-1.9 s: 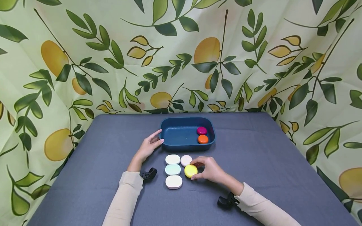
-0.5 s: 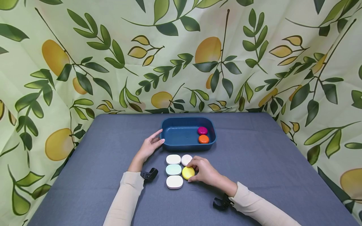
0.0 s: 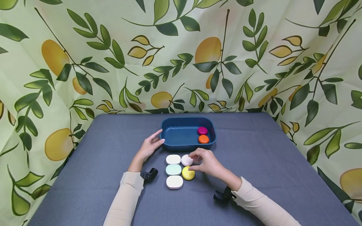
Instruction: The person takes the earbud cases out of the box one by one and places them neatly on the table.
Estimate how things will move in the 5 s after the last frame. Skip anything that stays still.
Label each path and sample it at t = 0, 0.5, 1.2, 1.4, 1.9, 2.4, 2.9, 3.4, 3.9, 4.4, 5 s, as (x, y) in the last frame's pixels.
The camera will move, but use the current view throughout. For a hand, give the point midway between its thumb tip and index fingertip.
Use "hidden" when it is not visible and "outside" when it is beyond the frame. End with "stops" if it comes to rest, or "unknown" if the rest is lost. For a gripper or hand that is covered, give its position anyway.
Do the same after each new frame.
round magenta earbud case: (203, 131) (203, 131) (203, 131) (201, 130) (198, 131) (197, 131) (197, 130) (196, 129) (194, 130) (192, 135) (192, 150)
right hand: (191, 165) (198, 141) (201, 127) (201, 128) (200, 131) (200, 131) (199, 130) (197, 129) (196, 130) (194, 136) (193, 152)

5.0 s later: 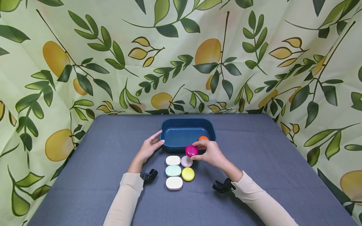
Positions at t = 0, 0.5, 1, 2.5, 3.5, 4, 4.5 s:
round magenta earbud case: (192, 151) (192, 170) (191, 184) (190, 188) stops
right hand: (193, 153) (193, 173) (192, 186) (192, 180) (201, 136) (203, 137) (201, 142)

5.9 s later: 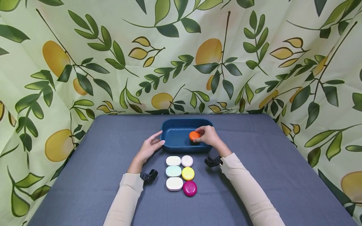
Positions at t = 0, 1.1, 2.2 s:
round orange earbud case: (195, 136) (199, 149) (200, 161)
right hand: (196, 137) (202, 151) (201, 163)

